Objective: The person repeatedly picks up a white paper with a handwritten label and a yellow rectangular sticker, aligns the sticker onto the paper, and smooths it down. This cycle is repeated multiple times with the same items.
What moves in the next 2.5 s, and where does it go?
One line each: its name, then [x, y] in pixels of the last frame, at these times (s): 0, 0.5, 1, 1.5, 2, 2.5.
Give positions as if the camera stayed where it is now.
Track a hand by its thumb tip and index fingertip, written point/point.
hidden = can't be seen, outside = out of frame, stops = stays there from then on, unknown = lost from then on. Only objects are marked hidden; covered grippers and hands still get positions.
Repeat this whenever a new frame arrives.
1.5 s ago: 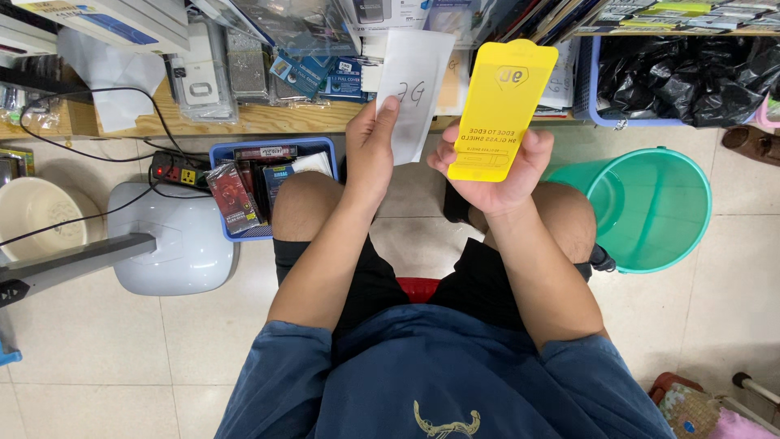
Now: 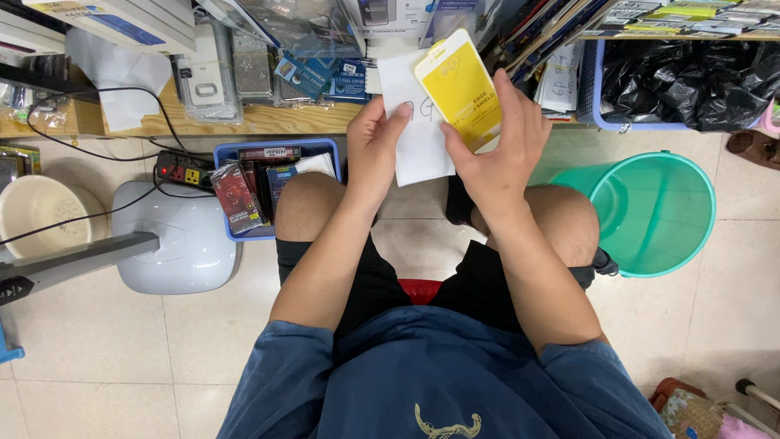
white paper sleeve with handwritten label: [417, 119] [422, 106] [438, 116] [440, 126] [440, 136] [448, 165]
yellow screen protector: [464, 91] [545, 96] [527, 95] [541, 85] [523, 88] [503, 113]
left hand: [410, 110]/[412, 101] [420, 117]/[415, 119] [434, 122]/[427, 136] [434, 126]/[433, 127] [443, 134]/[443, 129] [452, 146]/[438, 158]
right hand: [447, 122]/[502, 76] [505, 122]/[580, 72] [500, 129]/[546, 73] [526, 109]/[575, 66] [498, 106]/[573, 68] [550, 94]/[572, 38]

